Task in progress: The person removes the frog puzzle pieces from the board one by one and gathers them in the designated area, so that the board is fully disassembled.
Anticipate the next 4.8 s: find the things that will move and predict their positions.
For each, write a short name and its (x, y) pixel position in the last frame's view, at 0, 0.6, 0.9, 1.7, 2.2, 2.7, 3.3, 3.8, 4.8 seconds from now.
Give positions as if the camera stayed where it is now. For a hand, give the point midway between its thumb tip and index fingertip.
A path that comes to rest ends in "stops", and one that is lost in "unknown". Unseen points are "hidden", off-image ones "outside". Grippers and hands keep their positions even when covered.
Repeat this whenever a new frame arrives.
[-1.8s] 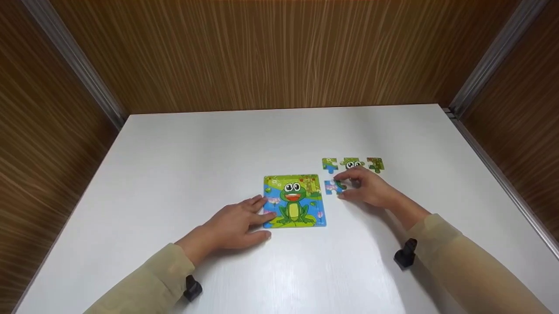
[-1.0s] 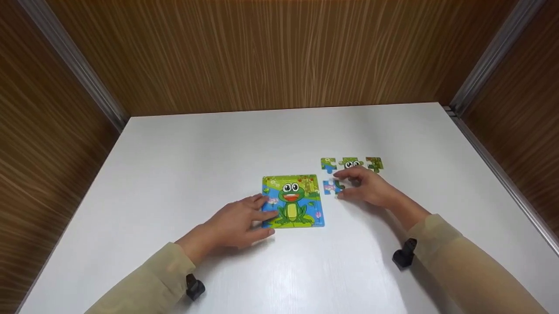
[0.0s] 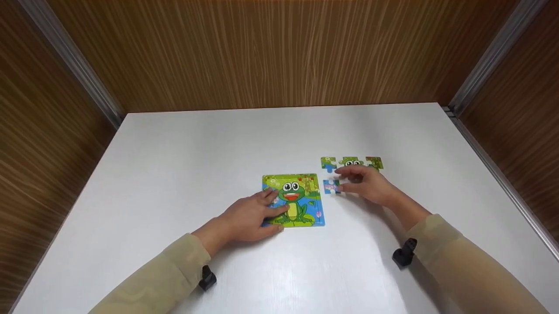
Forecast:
right hand: (340, 178) (305, 186) (299, 193) (297, 194) (297, 194) (297, 194) (298, 193) (299, 191) (297, 188)

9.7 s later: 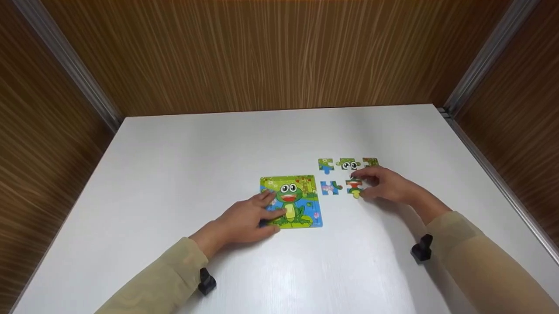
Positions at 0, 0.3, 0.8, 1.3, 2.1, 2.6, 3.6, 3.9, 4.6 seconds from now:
left hand: (287, 217) (287, 217) (287, 216) (288, 216) (302, 219) stops
right hand: (361, 184) (361, 183) (362, 180) (362, 174) (313, 188) (308, 195) stops

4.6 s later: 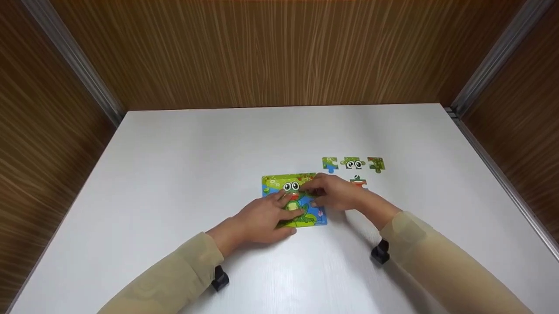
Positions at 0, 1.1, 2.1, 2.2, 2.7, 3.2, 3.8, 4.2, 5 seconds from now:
blue and green puzzle piece with lily pad: (311, 197) (310, 197) (310, 196) (310, 196) (317, 190) (348, 182) (379, 180) (384, 185) (384, 186)
right hand: (310, 196) (311, 195) (314, 193) (315, 192) (323, 187) (352, 180) (386, 179) (391, 183) (391, 184)

